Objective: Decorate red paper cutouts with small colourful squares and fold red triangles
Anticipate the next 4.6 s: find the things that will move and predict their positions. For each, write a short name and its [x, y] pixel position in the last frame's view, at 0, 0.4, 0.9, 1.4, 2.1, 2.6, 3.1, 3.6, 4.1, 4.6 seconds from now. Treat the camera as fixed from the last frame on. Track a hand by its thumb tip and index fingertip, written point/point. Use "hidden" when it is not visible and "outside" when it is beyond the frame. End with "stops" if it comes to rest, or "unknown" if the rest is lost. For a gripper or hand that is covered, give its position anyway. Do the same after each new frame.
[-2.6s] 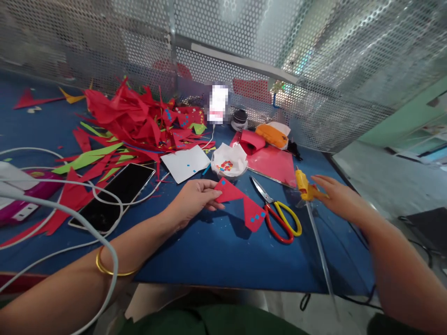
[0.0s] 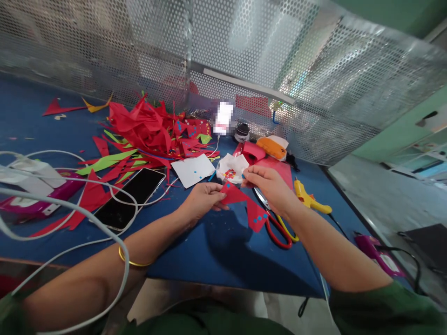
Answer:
red paper cutout with blue dots: [245, 199] [240, 190] [233, 174] [212, 149] [211, 147] [211, 149] [212, 149] [212, 149] [210, 146] [208, 147]
left hand: [229, 195]/[232, 195] [224, 186]/[224, 187] [216, 175]/[216, 174] [194, 157]/[191, 157] [193, 158]/[189, 157] [195, 158]/[189, 160] [197, 158]/[191, 160] [198, 157]/[190, 161] [194, 156]/[187, 158] [192, 157]/[188, 158]
right hand: [242, 173]/[243, 180] [257, 185]/[261, 193] [253, 200]/[255, 205] [241, 167]/[243, 167] [235, 170]/[233, 170] [227, 174]/[226, 178] [227, 174]/[226, 179] [228, 174]/[226, 179] [229, 166]/[230, 168] [241, 161]/[239, 163]

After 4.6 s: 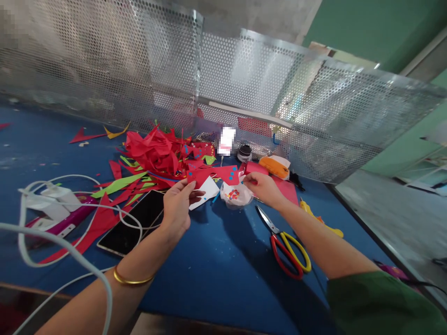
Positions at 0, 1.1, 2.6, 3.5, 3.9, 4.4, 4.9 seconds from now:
red paper cutout with blue dots: [214, 171] [249, 218] [242, 225] [243, 222] [249, 223] [246, 222] [256, 227]
left hand: [199, 182]/[195, 182] [238, 217]/[238, 217] [242, 227]/[242, 227] [239, 222]/[239, 224] stops
right hand: [245, 183]/[243, 184] [256, 215]/[256, 219] [246, 221]/[243, 225] [246, 220]/[243, 224] [251, 216]/[249, 217] [246, 219]/[247, 223] [253, 217]/[253, 221]

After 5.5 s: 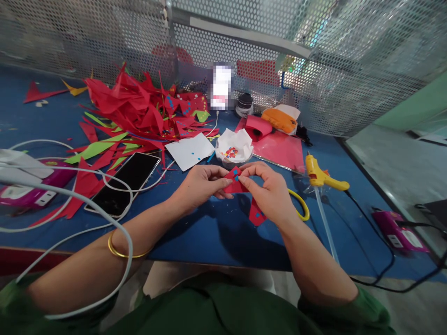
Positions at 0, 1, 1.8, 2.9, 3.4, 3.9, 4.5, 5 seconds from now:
red paper cutout with blue dots: [243, 187] [246, 189] [245, 191] [247, 179] [248, 177] [247, 174] [242, 168] [243, 168]
yellow hot glue gun: [318, 175] [318, 175] [318, 175] [318, 175] [311, 170] [359, 150] [258, 194] [258, 193]
small blue paper dot: [236, 178] [234, 180] [232, 182] [223, 166] [225, 167] [225, 166] [221, 161] [224, 161]
left hand: [234, 182]/[235, 181] [234, 180]/[234, 183] [240, 178]/[232, 188] [233, 171]/[226, 172] [233, 177]/[227, 172] [229, 177]/[227, 173] [225, 169]/[224, 169] [225, 171]/[225, 169]
right hand: [242, 176]/[242, 181] [242, 177]/[239, 168] [241, 178]/[237, 169] [312, 180]/[313, 188] [328, 180]/[315, 171] [342, 158]/[334, 156] [248, 202]/[247, 196] [248, 200]/[250, 199]

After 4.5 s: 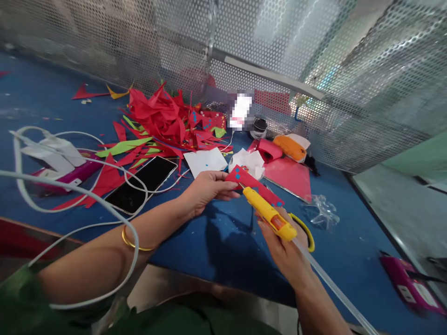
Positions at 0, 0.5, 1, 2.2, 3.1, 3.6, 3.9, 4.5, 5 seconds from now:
red paper cutout with blue dots: [256, 186] [257, 187] [257, 186] [257, 186] [257, 186] [256, 186] [256, 186] [260, 189] [261, 200]
yellow hot glue gun: [270, 214] [269, 213] [267, 213] [268, 212] [268, 213] [269, 212] [270, 210] [354, 203] [324, 200]
small blue paper dot: [237, 177] [240, 177] [240, 177] [240, 177] [240, 177] [239, 177] [239, 176] [240, 178] [242, 187]
left hand: [239, 184]/[239, 184] [239, 187]/[240, 184] [240, 187]/[241, 185] [240, 187]/[241, 184] [240, 187]/[241, 185] [239, 187]/[240, 184] [239, 186]/[240, 183] [241, 190]/[240, 187] [241, 197]/[244, 191]
right hand: [259, 220]/[258, 214] [259, 218]/[261, 217] [257, 218]/[260, 217] [258, 217]/[263, 218] [259, 218]/[264, 219] [260, 217]/[264, 220] [261, 216]/[263, 216] [343, 205]/[328, 210] [329, 209]/[323, 200]

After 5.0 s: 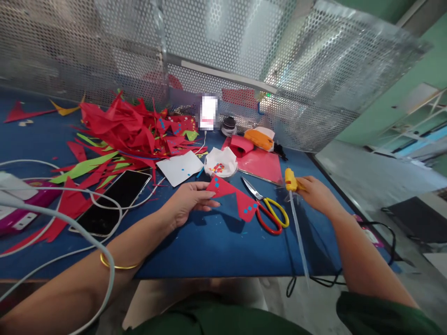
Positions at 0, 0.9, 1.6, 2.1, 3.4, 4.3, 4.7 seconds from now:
red paper cutout with blue dots: [235, 194] [231, 199] [232, 200] [232, 200] [231, 197] [231, 183] [234, 185]
right hand: [296, 188]/[291, 182] [219, 159]/[217, 164] [220, 163]/[219, 167] [221, 165]/[219, 168] [219, 159]/[219, 162] [228, 178]/[229, 182] [226, 178]/[228, 182]

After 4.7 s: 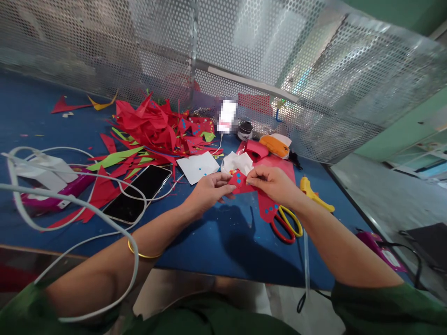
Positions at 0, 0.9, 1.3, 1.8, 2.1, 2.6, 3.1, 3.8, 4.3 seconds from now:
red paper cutout with blue dots: [253, 188] [245, 180] [240, 180] [236, 180] [236, 180] [244, 180] [239, 179] [240, 179] [250, 186]
right hand: [246, 180]/[247, 184] [246, 174]/[243, 173] [240, 176]/[238, 177] [235, 175]/[234, 178] [234, 174]/[234, 178] [243, 167]/[238, 167] [237, 176]/[237, 180] [241, 174]/[242, 179] [249, 183]/[251, 186]

